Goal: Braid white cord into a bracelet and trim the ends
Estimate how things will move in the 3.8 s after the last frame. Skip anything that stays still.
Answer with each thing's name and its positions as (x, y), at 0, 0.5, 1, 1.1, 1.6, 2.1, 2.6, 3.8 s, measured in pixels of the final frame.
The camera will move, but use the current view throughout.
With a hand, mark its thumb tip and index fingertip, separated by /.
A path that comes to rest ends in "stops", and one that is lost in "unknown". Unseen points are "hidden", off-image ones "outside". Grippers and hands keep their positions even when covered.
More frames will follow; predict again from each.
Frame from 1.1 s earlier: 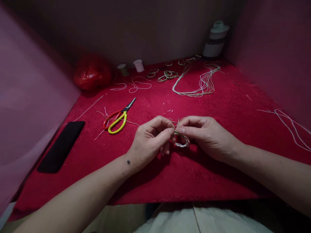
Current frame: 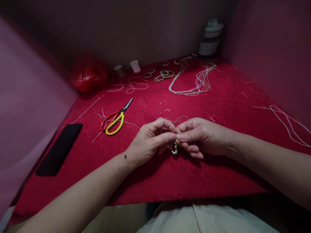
braided green and white bracelet: (174, 146) (180, 148) (178, 143) (177, 143) (177, 143) (177, 141) stops
left hand: (180, 135)/(175, 133) (180, 136)/(172, 140) (178, 132)/(169, 136) (178, 133)/(169, 136) (176, 130)/(170, 133) (175, 131)/(173, 130) (176, 132)/(171, 138) (172, 131)/(171, 126)
right hand: (175, 139)/(183, 142) (173, 140)/(179, 139) (179, 135)/(173, 131) (179, 134)/(171, 133) (176, 133)/(175, 139) (169, 131)/(176, 138) (169, 135)/(176, 139) (175, 130)/(178, 134)

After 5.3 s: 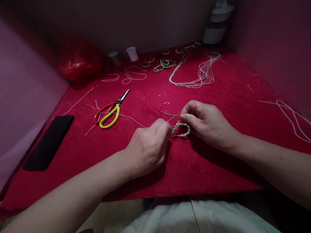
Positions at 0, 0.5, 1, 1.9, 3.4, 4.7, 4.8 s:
braided green and white bracelet: (181, 129) (180, 136) (180, 136) (180, 135) (179, 158) (176, 130) (175, 135)
left hand: (165, 136)/(168, 140) (168, 132)/(169, 135) (169, 133)/(169, 134) (165, 124)/(166, 125) (184, 142)/(176, 149) (175, 120)/(171, 121) (176, 119)/(171, 120)
right hand: (180, 116)/(184, 120) (179, 122)/(182, 128) (186, 129)/(185, 132) (178, 122)/(184, 123) (171, 147)/(185, 146) (173, 122)/(175, 122) (169, 131)/(173, 124)

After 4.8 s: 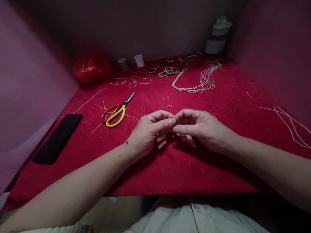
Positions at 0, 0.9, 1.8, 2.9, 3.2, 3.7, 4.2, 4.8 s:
braided green and white bracelet: (177, 134) (181, 132) (182, 141) (184, 144) (180, 140) (179, 137) (181, 137) (181, 135)
left hand: (178, 119)/(174, 121) (172, 124)/(173, 117) (170, 122)/(173, 126) (176, 127)/(174, 133) (175, 131)/(173, 136) (180, 132)/(176, 127) (175, 127)/(174, 128) (175, 127)/(174, 129)
right hand: (171, 130)/(174, 124) (175, 128)/(176, 129) (171, 133)/(181, 138) (172, 134)/(180, 139) (174, 128)/(178, 133) (175, 127)/(179, 129) stops

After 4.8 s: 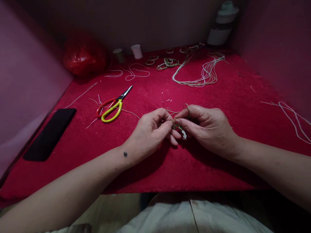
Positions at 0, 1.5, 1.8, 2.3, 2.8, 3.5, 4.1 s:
braided green and white bracelet: (181, 131) hidden (180, 134) (177, 138) (178, 139) (177, 134) (174, 133)
left hand: (175, 123)/(174, 125) (180, 120)/(176, 120) (182, 123)/(175, 126) (182, 135)/(175, 129) (183, 139)/(173, 132) (178, 118)/(174, 123) (173, 114)/(169, 116)
right hand: (177, 121)/(176, 125) (181, 106)/(186, 111) (179, 109)/(186, 117) (172, 120)/(181, 124) (169, 128)/(185, 129) (170, 125)/(171, 121) (171, 130)/(173, 130)

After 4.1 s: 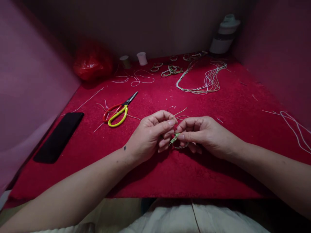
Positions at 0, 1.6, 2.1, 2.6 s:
braided green and white bracelet: (179, 140) (188, 135) (194, 134) (199, 133)
red and yellow handled scissors: hidden (112, 110) (1, 62) hidden
left hand: (178, 122)/(175, 124) (111, 115)/(107, 110) (20, 76)/(7, 81) unknown
right hand: (176, 137)/(178, 136) (183, 133)/(184, 130) (191, 131)/(188, 128) (198, 126)/(194, 124)

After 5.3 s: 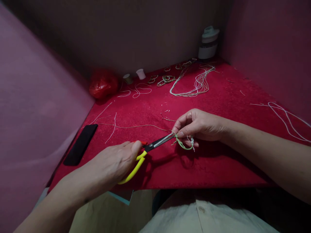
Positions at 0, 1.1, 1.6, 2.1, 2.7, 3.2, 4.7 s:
braided green and white bracelet: (185, 142) (188, 145) (188, 146) (200, 118) (194, 114) (195, 106) (196, 95)
red and yellow handled scissors: (142, 153) hidden (148, 158) (138, 156) (126, 130) stops
long piece of pale cord: (138, 126) (138, 126) (138, 126) (138, 126) (151, 126) (107, 109) (113, 112)
right hand: (179, 139)/(175, 136) (181, 144)/(176, 144) (182, 146)/(178, 146) (193, 116)/(187, 114) (191, 111)/(183, 109) (192, 108)/(185, 102) (195, 95)/(189, 91)

